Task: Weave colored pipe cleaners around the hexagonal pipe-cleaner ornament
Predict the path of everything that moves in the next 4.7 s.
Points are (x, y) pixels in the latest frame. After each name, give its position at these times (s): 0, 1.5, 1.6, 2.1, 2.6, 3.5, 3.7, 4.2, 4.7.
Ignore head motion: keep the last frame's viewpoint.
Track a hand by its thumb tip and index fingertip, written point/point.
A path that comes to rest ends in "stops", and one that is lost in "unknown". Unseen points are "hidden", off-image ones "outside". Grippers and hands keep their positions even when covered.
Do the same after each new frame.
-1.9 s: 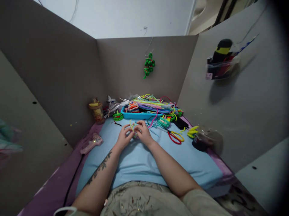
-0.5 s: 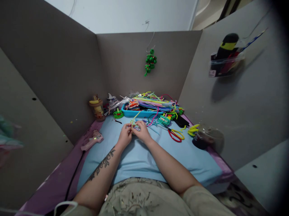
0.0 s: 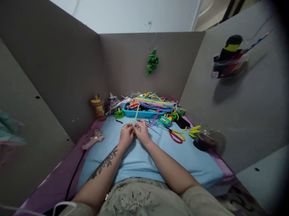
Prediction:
multicolored hexagonal pipe-cleaner ornament: (134, 126) (135, 128) (136, 128) (138, 127) (132, 129) (131, 127) (136, 122) (132, 120) (132, 122)
left hand: (133, 130)/(135, 130) (132, 129)/(133, 129) (132, 129)/(132, 128) (138, 133)/(138, 134) (130, 126)/(128, 126) (130, 126)/(128, 126) (134, 127)/(129, 121) (129, 123)/(126, 121) (129, 123)/(127, 122)
right hand: (135, 127)/(134, 128) (135, 131)/(133, 130) (135, 130)/(134, 130) (137, 127)/(138, 128) (134, 130)/(133, 129) (133, 129)/(134, 128) (138, 123)/(139, 120) (136, 126)/(139, 124) (138, 124)/(140, 124)

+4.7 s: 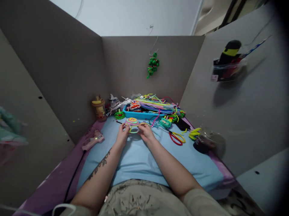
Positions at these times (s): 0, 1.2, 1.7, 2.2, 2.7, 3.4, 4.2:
left hand: (129, 124)/(127, 123) (132, 127)/(129, 122) (132, 127)/(128, 122) (132, 127)/(131, 123) (134, 129)/(133, 125) (132, 127)/(131, 124) (133, 128)/(129, 124)
right hand: (138, 125)/(140, 125) (141, 124)/(141, 124) (141, 124)/(143, 125) (135, 127)/(136, 125) (134, 128)/(133, 128) (138, 126)/(139, 127) (140, 124)/(140, 125)

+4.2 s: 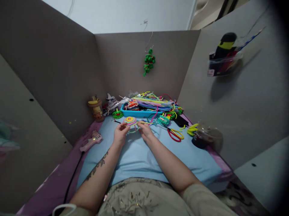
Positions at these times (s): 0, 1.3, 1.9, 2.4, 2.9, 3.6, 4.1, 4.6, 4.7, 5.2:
multicolored hexagonal pipe-cleaner ornament: (131, 121) (135, 119) (135, 129) (136, 136) (134, 139) (136, 121) (132, 121) (131, 121) (130, 121) (127, 121)
left hand: (131, 127)/(127, 124) (125, 123)/(127, 123) (126, 126)/(128, 130) unknown
right hand: (137, 123)/(138, 123) (141, 124)/(140, 120) (141, 131)/(137, 127) (143, 136)/(140, 133) (142, 137)/(140, 135) (139, 122)/(141, 124) (135, 124)/(137, 127) (134, 125)/(137, 127) (134, 125)/(136, 128) (139, 125)/(137, 124)

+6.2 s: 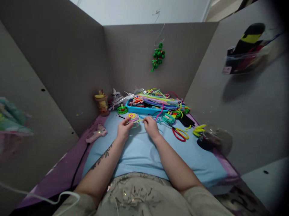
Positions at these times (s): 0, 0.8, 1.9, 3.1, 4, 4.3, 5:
right hand: (145, 121)/(142, 122) (143, 119)/(143, 119) (136, 122)/(141, 116) (138, 120)/(140, 121) stops

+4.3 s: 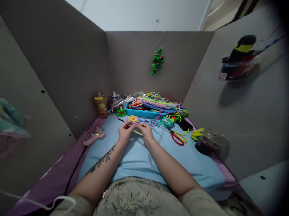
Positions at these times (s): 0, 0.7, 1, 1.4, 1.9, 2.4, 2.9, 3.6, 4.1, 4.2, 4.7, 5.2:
multicolored hexagonal pipe-cleaner ornament: (133, 120) (132, 120) (135, 121) (135, 120) (136, 121) (139, 120) (132, 120) (132, 120) (134, 120) stops
left hand: (135, 126)/(132, 122) (135, 125)/(131, 122) (136, 126)/(133, 122) (135, 125)/(134, 122) (132, 123)/(130, 119) (136, 125)/(133, 120) (130, 123)/(126, 119) (132, 124)/(128, 119) (133, 124)/(129, 119) (133, 124)/(129, 119) (134, 124)/(129, 119) (135, 125)/(130, 119)
right hand: (137, 124)/(137, 126) (136, 125)/(137, 124) (143, 120)/(143, 123) unknown

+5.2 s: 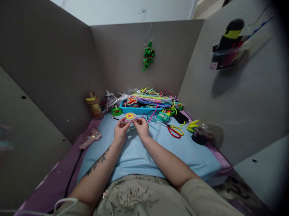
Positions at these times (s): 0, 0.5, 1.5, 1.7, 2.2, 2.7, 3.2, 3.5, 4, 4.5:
left hand: (131, 124)/(126, 118) (131, 124)/(126, 118) (131, 125)/(127, 120) (130, 124)/(126, 119) (128, 124)/(124, 120) (128, 124)/(123, 119) (130, 124)/(126, 119) (131, 125)/(126, 120) (124, 122)/(120, 119) (126, 122)/(122, 119)
right hand: (133, 121)/(136, 120) (135, 120)/(135, 122) (134, 121)/(133, 122) (136, 120)/(134, 122) (134, 124)/(132, 124) (133, 121)/(134, 123) (135, 122)/(137, 122) (135, 120)/(136, 123) (133, 124)/(134, 124) (135, 121)/(136, 121)

